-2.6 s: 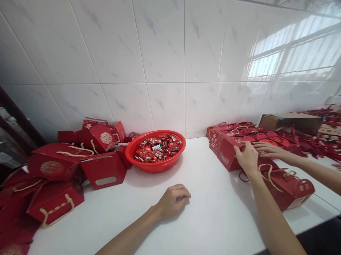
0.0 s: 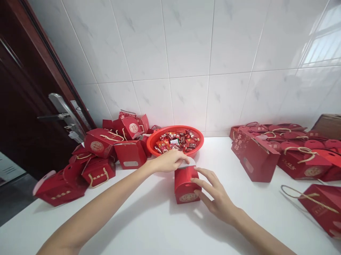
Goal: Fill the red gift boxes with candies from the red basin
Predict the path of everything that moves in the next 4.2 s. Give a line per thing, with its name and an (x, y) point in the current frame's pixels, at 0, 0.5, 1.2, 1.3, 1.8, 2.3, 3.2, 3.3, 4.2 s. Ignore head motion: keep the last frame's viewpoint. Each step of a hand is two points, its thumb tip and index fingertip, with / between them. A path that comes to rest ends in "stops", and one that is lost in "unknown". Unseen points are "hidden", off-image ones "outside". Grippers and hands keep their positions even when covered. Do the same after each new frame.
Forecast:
small red gift box with round gold emblem and white interior: (187, 184) (183, 185) (184, 181) (185, 180) (186, 179) (181, 180) (182, 181) stops
left hand: (181, 161)/(191, 167) (188, 175)/(189, 165) (187, 176)/(187, 162) (188, 172)/(187, 160) (183, 173)/(184, 157) (166, 183)/(175, 160) (179, 200)/(171, 160) (176, 202)/(173, 162) (173, 155)/(177, 146)
right hand: (199, 189)/(191, 181) (193, 200)/(187, 200) (194, 190)/(186, 182) (195, 189)/(186, 177) (195, 186)/(199, 164) (192, 185)/(195, 166) (198, 173)/(197, 159) (202, 171)/(198, 159) (201, 172)/(196, 172)

